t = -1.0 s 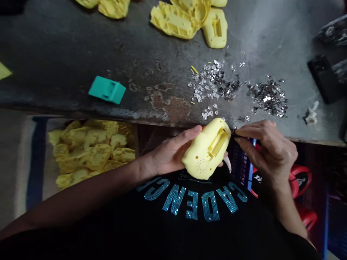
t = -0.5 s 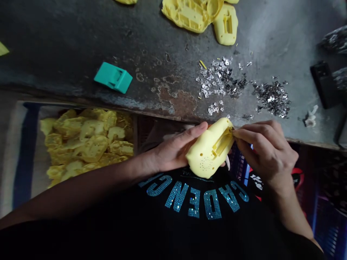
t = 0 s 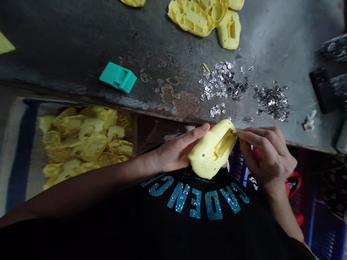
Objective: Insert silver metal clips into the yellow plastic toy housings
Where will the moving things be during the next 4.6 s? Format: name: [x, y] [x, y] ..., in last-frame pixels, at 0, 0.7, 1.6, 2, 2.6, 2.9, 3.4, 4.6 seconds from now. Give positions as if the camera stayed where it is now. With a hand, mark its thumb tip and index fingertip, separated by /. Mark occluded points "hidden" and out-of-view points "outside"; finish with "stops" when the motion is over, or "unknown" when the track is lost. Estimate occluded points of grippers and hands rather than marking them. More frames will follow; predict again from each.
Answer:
yellow plastic toy housing: [213, 149] [212, 149] [233, 163] [211, 125] [215, 135] [213, 142] [213, 147] [221, 145]
small silver metal clip: hidden hidden hidden hidden [251, 129] [233, 137] [224, 141] hidden
left hand: [217, 125]/[231, 139] [214, 122]/[232, 132] [210, 156]/[225, 149] [209, 158]/[220, 103] [211, 116]/[226, 126] [214, 122]/[230, 131] [214, 123]/[227, 136] [219, 150]/[219, 142]
right hand: [238, 138]/[236, 135] [237, 141]/[231, 134] [231, 144]/[237, 138] [241, 134]/[238, 131] [250, 130]/[252, 130] [234, 143]/[234, 142] [229, 144]/[226, 143] [230, 141]/[242, 122]

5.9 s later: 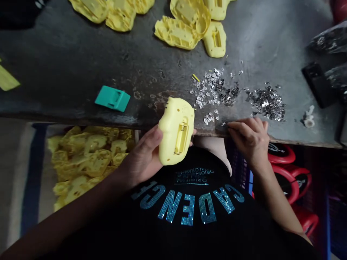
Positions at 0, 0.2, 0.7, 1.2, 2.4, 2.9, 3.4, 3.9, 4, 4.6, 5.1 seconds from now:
yellow plastic toy housing: [176, 131] [177, 131] [194, 141] [204, 156] [203, 154] [207, 158] [200, 155] [217, 160] [214, 161] [116, 160] hidden
yellow plastic toy housing: [176, 33] [176, 33] [176, 33] [176, 33] [176, 33] [176, 33] [176, 33] [176, 33] [176, 33] [176, 33] [165, 30]
left hand: [158, 125]/[186, 121] [162, 127]/[186, 120] [185, 133]/[203, 127] [194, 140]/[220, 139] [194, 135]/[221, 138] [196, 151]/[215, 138] unknown
right hand: [229, 127]/[226, 127] [228, 128]/[223, 126] [226, 140]/[227, 141] [214, 147]/[215, 147] [218, 149]/[207, 146] [212, 149]/[210, 130] [202, 149]/[205, 126] [223, 154]/[233, 130] [222, 151]/[230, 128] [173, 90]/[170, 76] [183, 53]/[183, 59]

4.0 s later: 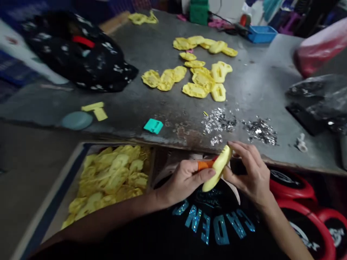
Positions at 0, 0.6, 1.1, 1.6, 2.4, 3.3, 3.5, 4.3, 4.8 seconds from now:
yellow plastic toy housing: [217, 168] [143, 170] hidden hidden hidden hidden hidden hidden hidden
yellow plastic toy housing: [195, 90] [195, 90] [191, 91] [202, 175] [204, 158] [215, 170] [215, 170] [217, 169] [215, 171]
small silver metal clip: hidden hidden hidden hidden [248, 139] [229, 155] [229, 155] [232, 158] [230, 159]
left hand: [219, 170]/[221, 172] [134, 164]/[139, 164] [154, 158]/[157, 148] [196, 162]/[202, 164] [197, 142]/[217, 148] [212, 153]/[227, 151] [211, 153]/[227, 151] [215, 158]/[226, 149] [213, 159]/[227, 155]
right hand: [224, 162]/[226, 142] [191, 120]/[189, 113] [199, 100]/[199, 103] [218, 188]/[213, 176] [249, 142]/[249, 142] [234, 163]/[225, 154] [235, 164]/[225, 154] [232, 160]/[231, 151] [228, 161]/[229, 151]

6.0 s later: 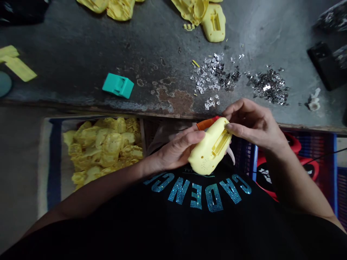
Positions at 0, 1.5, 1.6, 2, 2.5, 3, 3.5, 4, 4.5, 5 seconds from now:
yellow plastic toy housing: [210, 147] [213, 144] [216, 145] [218, 149] [190, 112] [187, 115] [204, 131] [210, 135] stops
small silver metal clip: hidden hidden hidden hidden hidden hidden [218, 123] [222, 127] stops
left hand: [209, 130]/[226, 123] [211, 144]/[222, 121] [211, 152]/[222, 126] [214, 153]/[226, 136] [189, 143]/[189, 95] [172, 108]/[191, 103] [189, 115]/[217, 117] [203, 126]/[221, 124] [204, 125]/[223, 125] [202, 123]/[224, 120]
right hand: [223, 131]/[225, 119] [218, 137]/[223, 122] [219, 136]/[224, 123] [223, 140]/[230, 126] [213, 126]/[212, 125] [222, 101]/[224, 108] [219, 123]/[225, 128] [225, 129]/[227, 132] [226, 129]/[226, 132] [224, 127]/[226, 132]

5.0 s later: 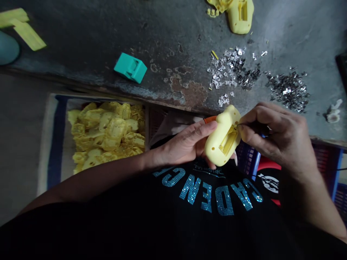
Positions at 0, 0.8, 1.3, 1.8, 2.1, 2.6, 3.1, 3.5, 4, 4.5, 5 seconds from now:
yellow plastic toy housing: [223, 136] [222, 134] [226, 140] [224, 130] [220, 123] [215, 121] [216, 118] [220, 127] [218, 132] stops
small silver metal clip: hidden hidden hidden hidden hidden hidden [259, 102] [235, 121] [227, 123] [231, 121] [230, 125]
left hand: [219, 120]/[238, 120] [218, 119]/[237, 119] [226, 144]/[225, 148] [220, 126]/[231, 117] [211, 117]/[227, 118] [203, 113]/[227, 112] [208, 107]/[225, 111] [213, 112]/[232, 120] [213, 113]/[237, 123] [209, 113]/[236, 123] [208, 115]/[236, 122]
right hand: [239, 127]/[240, 132] [238, 127]/[235, 112] [234, 137]/[242, 112] [264, 113]/[260, 111] [266, 104]/[262, 105] [261, 106]/[258, 107] [262, 106]/[260, 105] [239, 124]/[236, 124] [234, 131]/[221, 128] [240, 127]/[231, 124] [240, 133]/[228, 125]

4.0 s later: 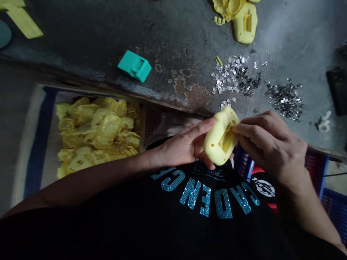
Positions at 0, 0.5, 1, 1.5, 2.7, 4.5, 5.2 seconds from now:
yellow plastic toy housing: [221, 136] [221, 135] [221, 138] [227, 137] [171, 110] [204, 81] [153, 52]
left hand: [218, 117]/[239, 128] [216, 117]/[238, 129] [214, 119]/[238, 127] [226, 138]/[231, 121] [164, 132]/[177, 97] unknown
right hand: [236, 136]/[225, 132] [242, 132]/[234, 129] [242, 138]/[233, 130] [238, 136]/[241, 115] [182, 100]/[168, 44] [212, 95]/[216, 74] [266, 97]/[273, 89]

